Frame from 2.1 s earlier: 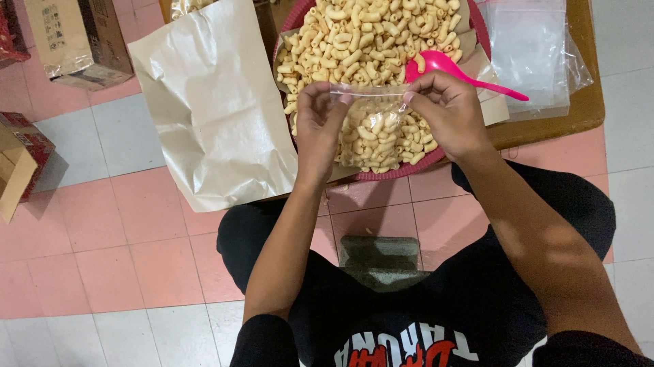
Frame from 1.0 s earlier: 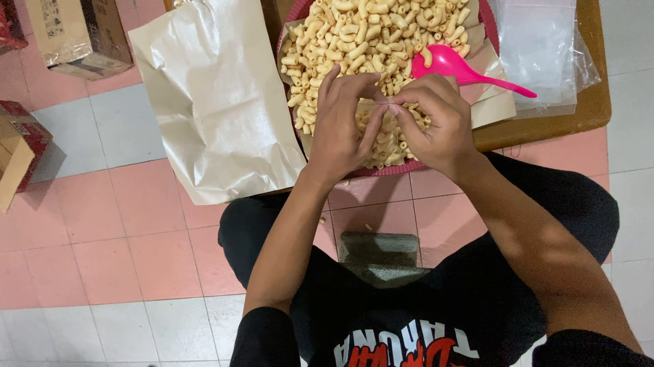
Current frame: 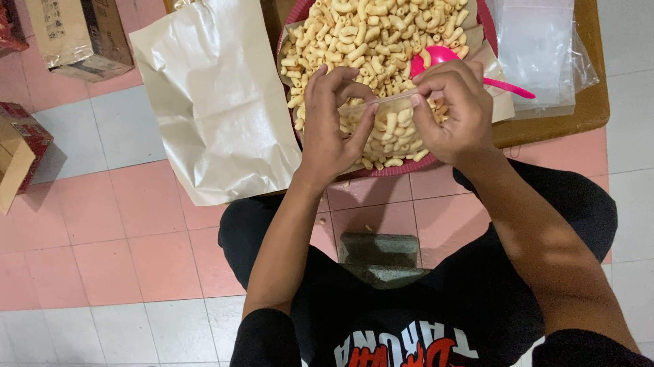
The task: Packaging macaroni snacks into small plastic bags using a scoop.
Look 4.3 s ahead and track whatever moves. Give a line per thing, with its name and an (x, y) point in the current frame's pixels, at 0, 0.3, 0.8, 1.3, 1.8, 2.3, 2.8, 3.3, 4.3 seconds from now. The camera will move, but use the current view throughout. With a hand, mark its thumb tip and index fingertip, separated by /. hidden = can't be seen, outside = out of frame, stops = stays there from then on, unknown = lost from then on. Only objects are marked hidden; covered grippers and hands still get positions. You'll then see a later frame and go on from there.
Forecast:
clear zip bag filled with macaroni: (390, 127) (398, 119) (458, 62) (426, 96) (392, 53) (485, 22) outside hidden hidden
pink plastic scoop: (441, 60) (441, 60) (441, 60) (441, 60) (441, 60) (441, 60) (441, 60) (441, 60) (459, 54)
left hand: (372, 106)/(354, 71) (366, 105)/(345, 69) (341, 94)/(313, 63) (406, 138)/(387, 76) (381, 110)/(379, 75) (346, 88)/(358, 65) (308, 72)/(317, 55) (288, 69)/(295, 56) (284, 81)/(289, 64)
right hand: (418, 95)/(422, 94) (434, 86)/(438, 86) (516, 37)/(524, 39) (501, 49)/(507, 39) (397, 121)/(431, 42) (497, 44)/outside outside unknown

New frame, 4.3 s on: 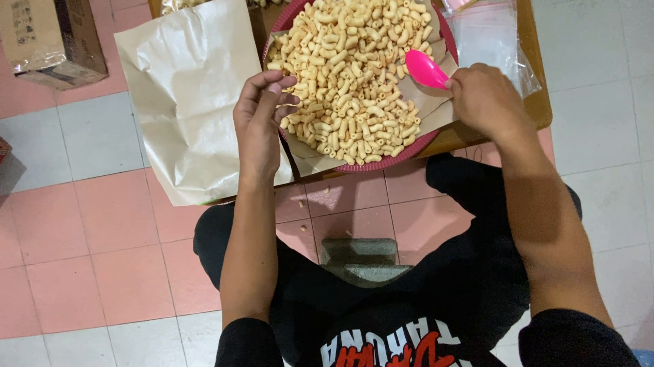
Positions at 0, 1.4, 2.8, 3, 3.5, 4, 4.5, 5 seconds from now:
pink plastic scoop: (429, 71) (373, 140) (339, 93) (370, 80) (298, 103) (355, 74) (328, 106) (402, 47)
left hand: (275, 89)/(279, 74) (273, 93)/(277, 77) (216, 92)/(210, 75) (215, 93)/(211, 75) (215, 95)/(211, 78) (216, 96)/(213, 79) (218, 91)/(211, 80) (225, 92)/(220, 77)
right hand: (453, 83)/(454, 94) (410, 134)/(410, 140) (370, 103)/(369, 116) (404, 88)/(408, 108) (328, 111)/(329, 124) (387, 91)/(387, 106) (353, 119)/(356, 132) (438, 65)/(435, 81)

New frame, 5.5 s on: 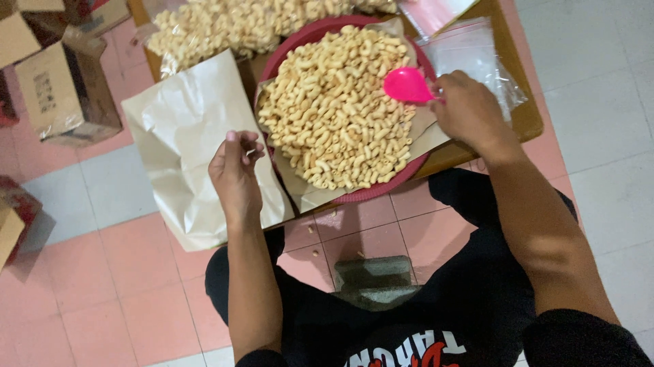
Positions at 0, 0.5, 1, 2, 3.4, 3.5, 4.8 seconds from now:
small clear zip bag: hidden (461, 79) (463, 79) (347, 154) (350, 153) (350, 152) (343, 131)
left hand: (225, 136)/(241, 164) (251, 148)/(237, 130) (256, 149)/(246, 133) (315, 153)/(321, 140) (345, 166)/(355, 163) (345, 166)/(355, 163) (306, 146)/(303, 149)
right hand: (436, 102)/(440, 89) (480, 79)/(497, 76) (484, 83)/(492, 82) (384, 148)/(384, 146) (353, 160)/(368, 161) (353, 159)/(368, 160) (390, 133)/(389, 127)

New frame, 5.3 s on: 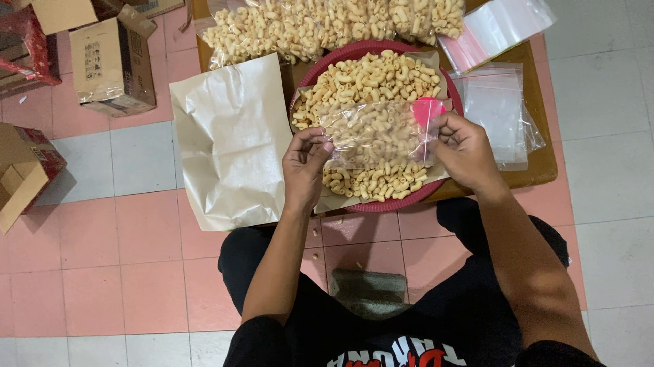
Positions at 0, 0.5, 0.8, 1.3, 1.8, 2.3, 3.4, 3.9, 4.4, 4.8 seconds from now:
pink plastic scoop: (429, 113) (429, 113) (429, 113) (429, 113) (429, 113) (429, 113) (452, 127) (425, 129) (430, 115) (395, 139)
small clear zip bag: (376, 135) (376, 135) (368, 143) (373, 175) (375, 174) (370, 180) (342, 152) (347, 157) (353, 156) (362, 159)
left hand: (331, 143)/(321, 129) (333, 145)/(327, 134) (373, 174)/(331, 127) (389, 192)/(377, 173) (384, 182)/(364, 182) (382, 184)/(356, 177) (356, 159)/(333, 124) (362, 164)/(343, 127) (371, 162)/(352, 125) (380, 166)/(363, 126)
right hand: (423, 141)/(423, 133) (422, 142)/(420, 133) (411, 152)/(410, 144) (387, 171)/(383, 168) (396, 161)/(394, 157) (400, 167)/(395, 159) (490, 143)/(489, 138) (452, 138)/(452, 134) (481, 120)/(484, 116) (444, 137)/(443, 132)

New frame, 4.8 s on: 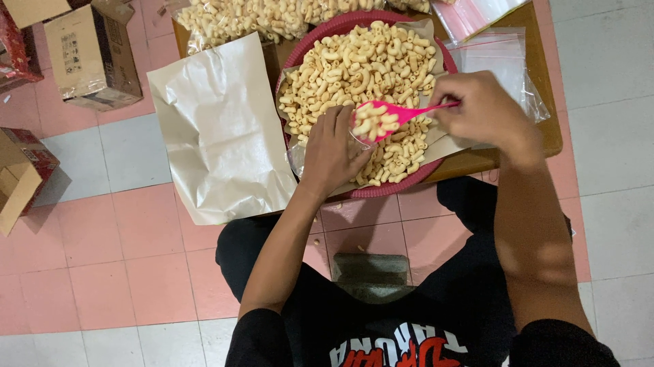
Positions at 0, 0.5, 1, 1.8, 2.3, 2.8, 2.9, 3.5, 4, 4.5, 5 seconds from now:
pink plastic scoop: (384, 119) (378, 128) (380, 128) (455, 91) (426, 105) (419, 102) (421, 101) (390, 106) (420, 76) (433, 88) (423, 102)
small clear zip bag: (353, 141) (356, 146) (356, 148) (320, 132) (316, 128) (326, 126) (334, 127) (354, 131) (353, 126) stops
left hand: (372, 147)/(351, 105) (379, 156)/(358, 109) (377, 155)/(358, 108) (329, 139)/(297, 89) (324, 130)/(294, 89) (343, 136)/(311, 92) (350, 139)/(324, 96) (367, 137)/(343, 99) (365, 136)/(342, 96) (360, 134)/(333, 93) (362, 138)/(339, 98)
right hand: (439, 112)/(437, 107) (413, 126)/(416, 125) (428, 121)/(424, 121) (511, 94)/(507, 84) (468, 106)/(466, 94) (444, 104)/(446, 100) (447, 101)/(450, 97) (440, 98)/(438, 94) (466, 77)/(466, 73) (463, 85)/(464, 85) (456, 105)/(457, 97)

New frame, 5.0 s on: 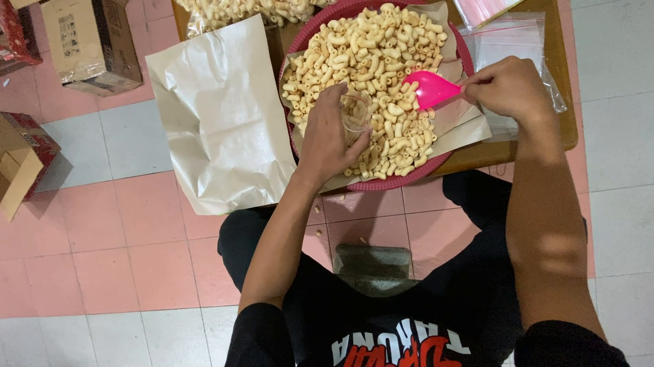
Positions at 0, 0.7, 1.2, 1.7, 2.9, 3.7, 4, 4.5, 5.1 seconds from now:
pink plastic scoop: (433, 90) (386, 97) (446, 69) (458, 74) (411, 89) (463, 97) (431, 108) (399, 93) (441, 108)
right hand: (469, 92)/(470, 84) (430, 100)/(429, 92) (489, 74)/(490, 66) (490, 75)/(493, 72) (464, 88)/(465, 80) (502, 92)/(501, 94) (466, 105)/(470, 100) (455, 92)/(453, 85) (479, 103)/(480, 102)

